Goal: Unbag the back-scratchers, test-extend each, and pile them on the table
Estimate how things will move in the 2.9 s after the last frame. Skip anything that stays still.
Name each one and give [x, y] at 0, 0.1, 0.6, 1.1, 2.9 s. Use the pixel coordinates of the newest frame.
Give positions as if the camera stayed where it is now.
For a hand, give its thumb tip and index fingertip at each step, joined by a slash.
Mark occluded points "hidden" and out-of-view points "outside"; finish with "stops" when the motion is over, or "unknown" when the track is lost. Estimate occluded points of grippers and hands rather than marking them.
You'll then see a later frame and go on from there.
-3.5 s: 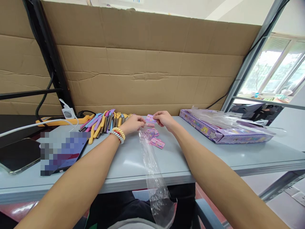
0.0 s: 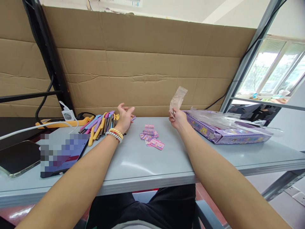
clear plastic sleeve bag: [177, 102] [176, 106] [174, 112] [205, 90] [213, 104]
left hand: [133, 107]/[125, 103] [134, 108]/[126, 104] [136, 110]/[129, 107] [138, 111]/[132, 108] [142, 120]/[140, 119]
right hand: [172, 108]/[174, 109] [174, 109]/[175, 109] [171, 114]/[174, 113] [198, 95]/[200, 89] [191, 105]/[194, 107]

